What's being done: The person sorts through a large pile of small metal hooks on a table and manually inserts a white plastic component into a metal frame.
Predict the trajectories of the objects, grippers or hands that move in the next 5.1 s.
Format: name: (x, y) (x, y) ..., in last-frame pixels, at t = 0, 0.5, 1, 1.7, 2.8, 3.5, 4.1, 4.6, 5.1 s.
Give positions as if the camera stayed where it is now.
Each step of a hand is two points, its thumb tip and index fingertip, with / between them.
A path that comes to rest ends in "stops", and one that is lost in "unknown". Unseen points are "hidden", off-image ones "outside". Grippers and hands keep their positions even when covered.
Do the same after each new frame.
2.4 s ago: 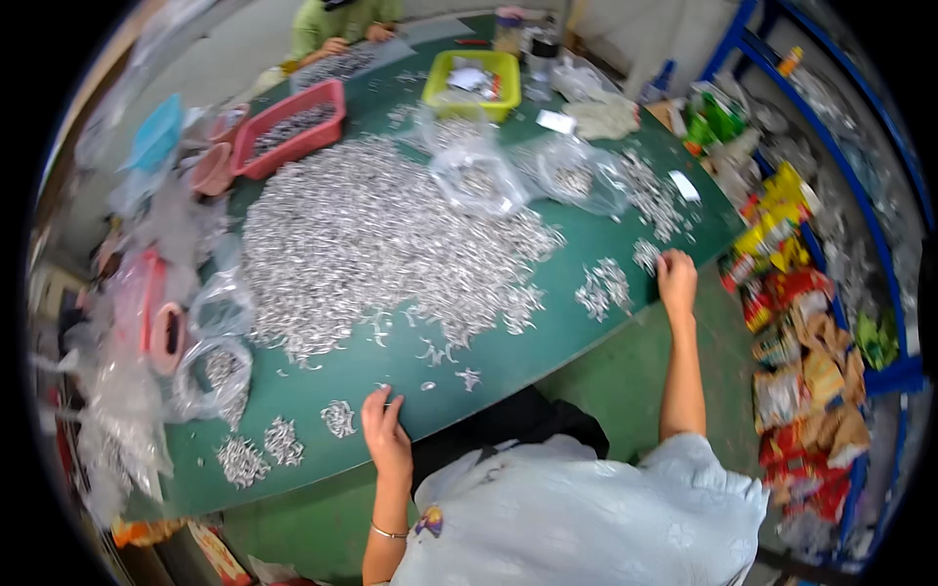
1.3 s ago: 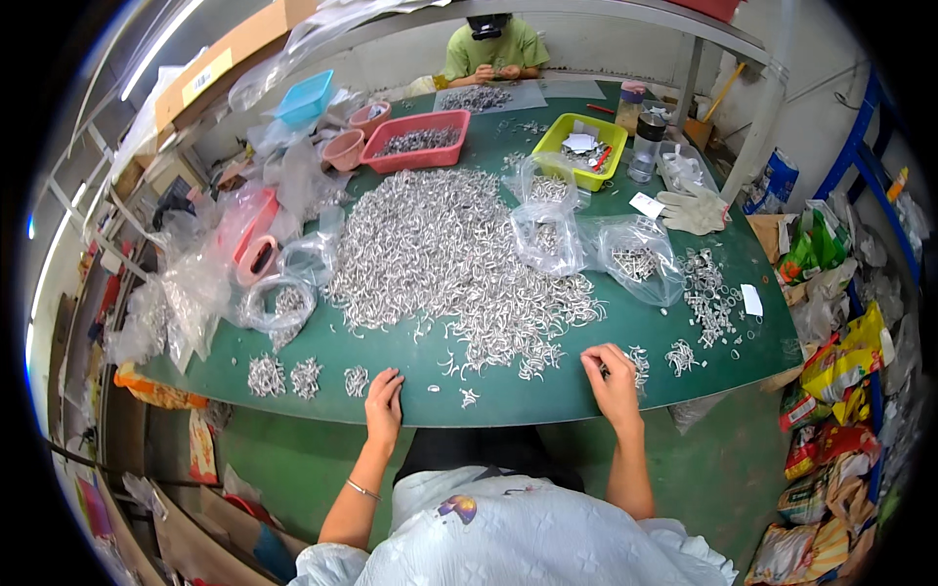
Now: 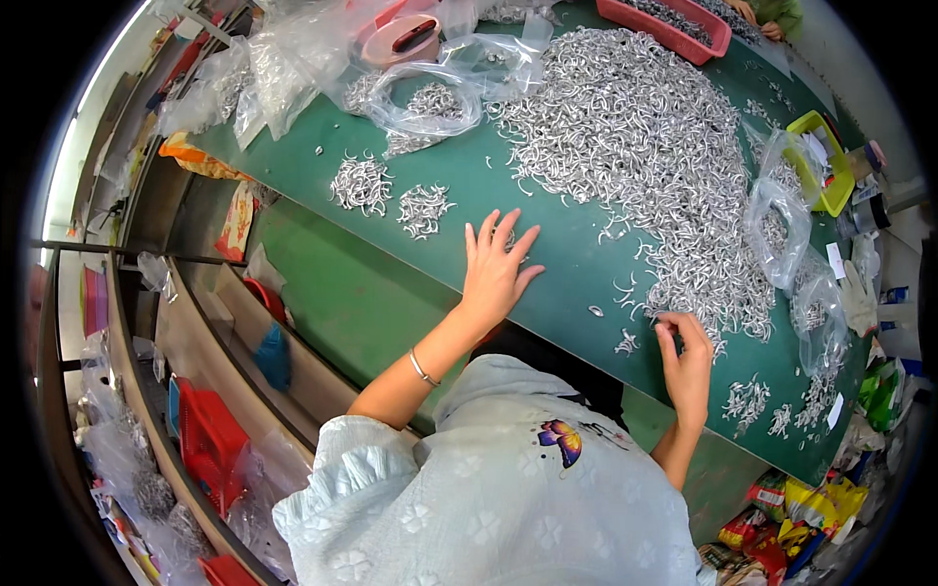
left hand: (532, 263)/(534, 233) (507, 261)/(508, 242) (506, 261)/(508, 236) (497, 326)/(506, 319) (592, 326)/(604, 305) (586, 334)/(604, 315) (597, 329)/(609, 314) (612, 324)/(629, 317) (611, 359)/(633, 342)
right hand: (659, 329)/(662, 321) (640, 305)/(646, 295) (622, 293)/(626, 281) (500, 270)/(504, 236) (645, 322)/(666, 289) (612, 362)/(629, 335) (610, 348)/(622, 331) (617, 333)/(614, 319) (751, 389)/(751, 392)

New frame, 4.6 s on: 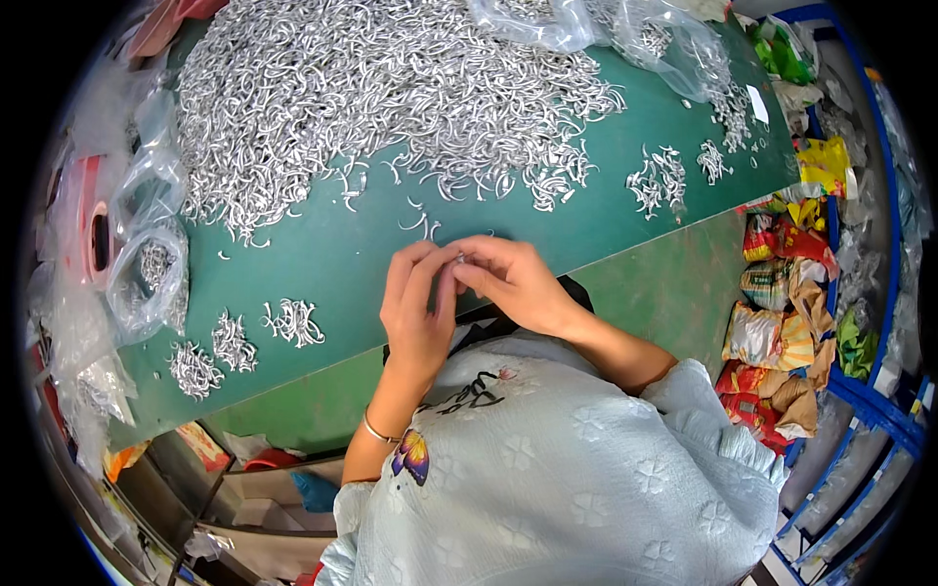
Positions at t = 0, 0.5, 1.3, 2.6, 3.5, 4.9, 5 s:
small bunch of metal hooks: (462, 261) (474, 249) hidden (450, 278) stops
left hand: (445, 263)/(449, 245) (484, 283)/(484, 253) (453, 297)/(463, 276) (461, 296)/(468, 275) (398, 235)/(404, 216) (378, 197)/(385, 182) (384, 197)/(391, 178)
right hand: (455, 269)/(442, 257) (655, 166)/(658, 169) (434, 250)/(427, 199) (559, 178)/(566, 172) (557, 195)/(558, 187) (563, 176)/(572, 162) (567, 182)/(575, 167)

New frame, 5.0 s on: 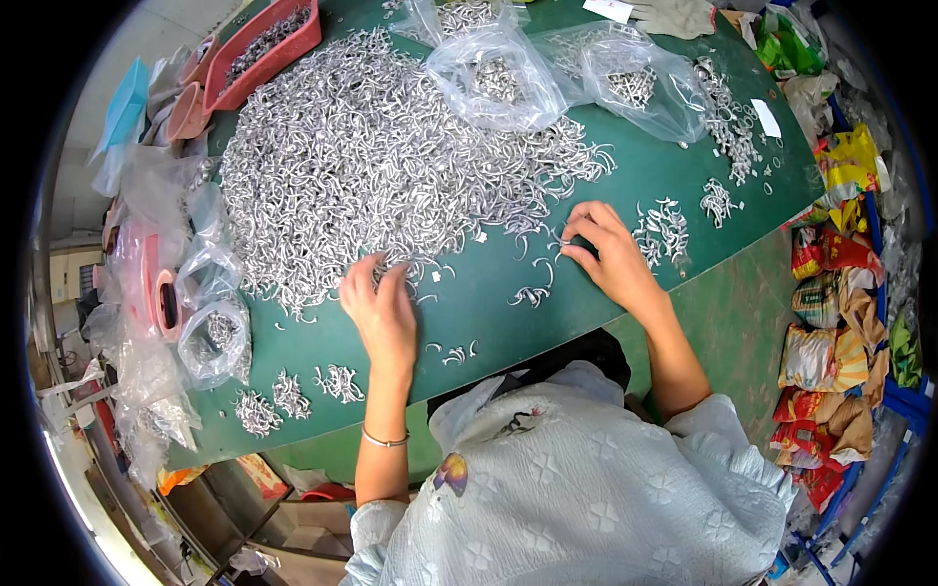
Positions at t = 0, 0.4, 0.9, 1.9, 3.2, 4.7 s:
left hand: (405, 281)/(407, 266) (511, 266)/(518, 251) (497, 292)/(498, 270) (516, 304)/(511, 281) (455, 369)/(433, 345) (403, 320)/(389, 309)
right hand: (567, 250)/(572, 236) (565, 239)/(566, 230) (569, 254)/(572, 247) (563, 284)/(558, 273) (455, 359)/(450, 354) (450, 291)/(447, 286)

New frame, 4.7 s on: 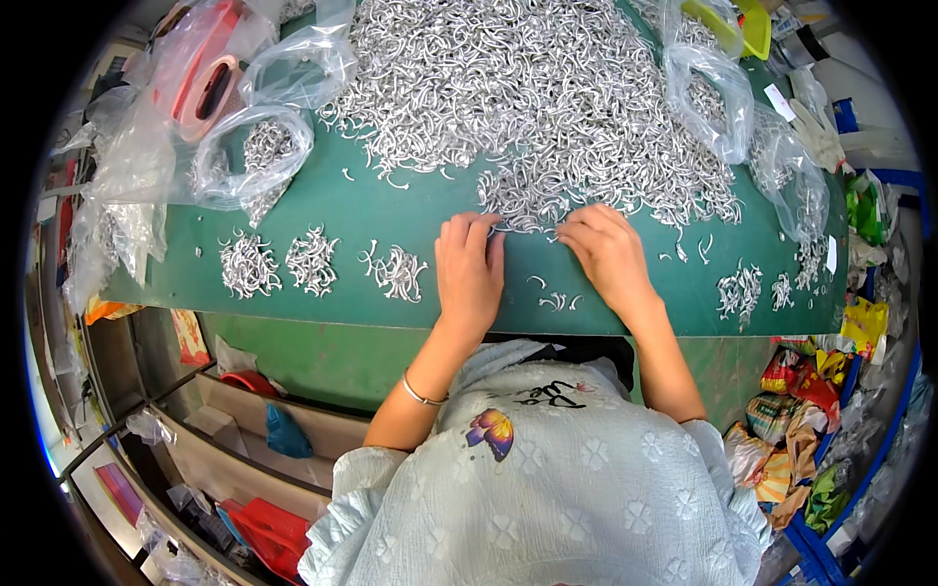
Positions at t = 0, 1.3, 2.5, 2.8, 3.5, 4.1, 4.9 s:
left hand: (500, 238)/(496, 220) (518, 273)/(519, 258) (534, 215)/(540, 189) (523, 190)/(526, 177) (531, 187)/(528, 149) outside outside
right hand: (569, 237)/(571, 230) (604, 216)/(603, 217) (599, 194)/(591, 198) (558, 205)/(563, 203) (590, 210)/(576, 216) (593, 221)/(577, 226) (624, 196)/(607, 200)

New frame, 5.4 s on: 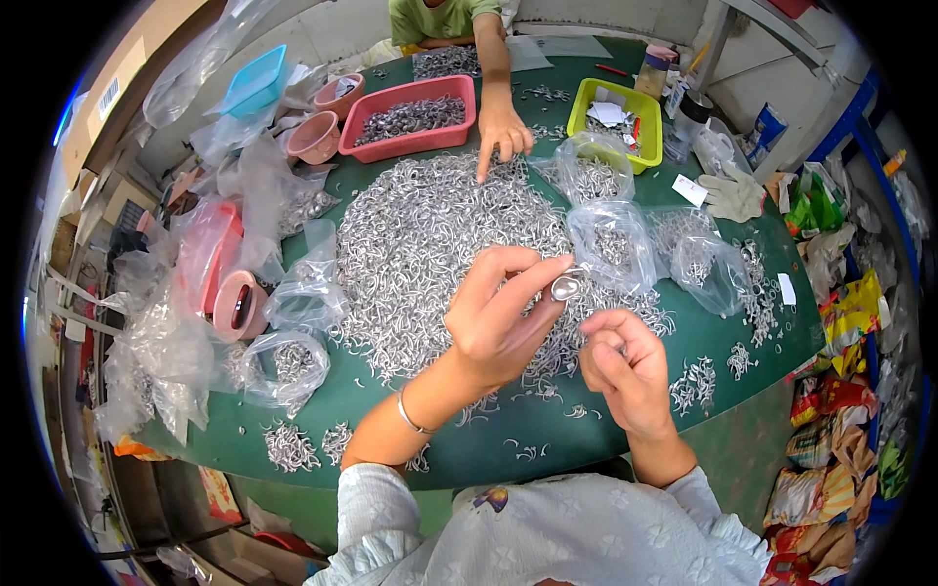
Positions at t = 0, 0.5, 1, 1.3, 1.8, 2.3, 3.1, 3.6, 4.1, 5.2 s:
oval metal ring frame: (566, 286) (577, 318) (573, 310) (562, 313) (460, 301) (433, 305) (464, 361) (466, 374) (468, 380) (486, 401)
small silvery-white oval insert: hidden hidden hidden hidden hidden (486, 211) (512, 347) (512, 359) (517, 366) (534, 382)
left hand: (549, 289)/(565, 252) (574, 318)/(579, 292) (573, 334)/(573, 298) (565, 342)/(564, 301) (486, 320)/(474, 304) (472, 321)/(461, 308) (505, 368)/(495, 349) (508, 382)/(504, 363) (510, 390)/(508, 367) (512, 403)/(513, 381)
right hand: (592, 346)/(576, 324) (588, 319)/(585, 300) (581, 313)/(575, 306) (569, 310)/(561, 304) (475, 215)/(493, 214) (487, 209)/(491, 216) (520, 339)/(528, 352) (524, 353)/(526, 380) (531, 361)/(528, 394) (542, 389)/(533, 410)

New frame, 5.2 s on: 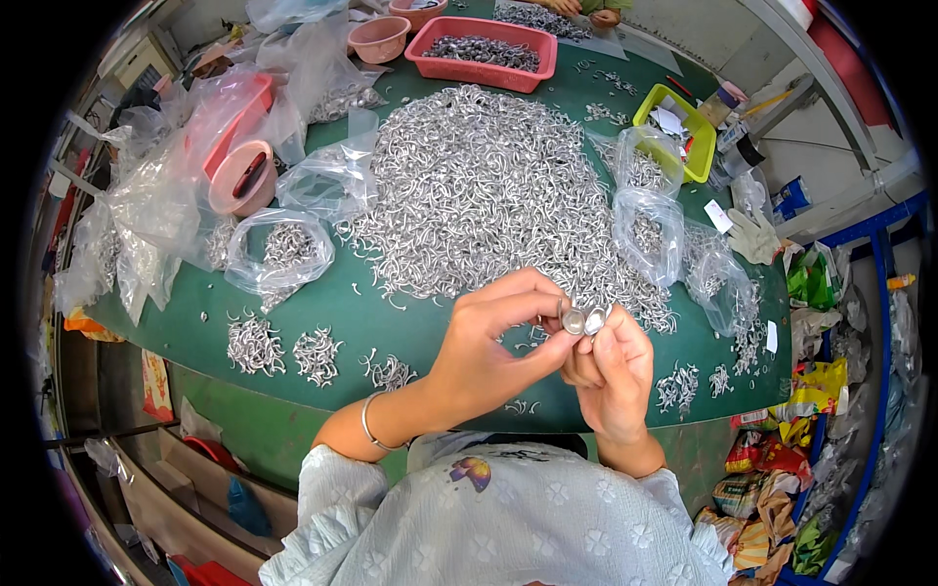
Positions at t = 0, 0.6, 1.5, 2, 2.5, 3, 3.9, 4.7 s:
oval metal ring frame: (573, 319) (570, 315) (570, 294) (571, 272) (574, 238) (570, 115) hidden hidden
small silvery-white oval insert: (595, 321) (590, 319) (589, 295) (593, 272) (588, 241) hidden hidden hidden
left hand: (561, 339)/(574, 315) (557, 336)/(573, 313) (561, 317)/(571, 302) (569, 296)/(575, 284) (573, 253)/(568, 247) (565, 121)/(553, 120) (554, 90)/(548, 87) (618, 212)/(620, 212)
right hand: (604, 329)/(584, 350) (592, 330)/(582, 348) (594, 305)/(582, 325) (603, 278)/(588, 300) (601, 291)/(588, 306) (615, 293)/(607, 303) (645, 316)/(635, 321) (638, 280)/(622, 285)

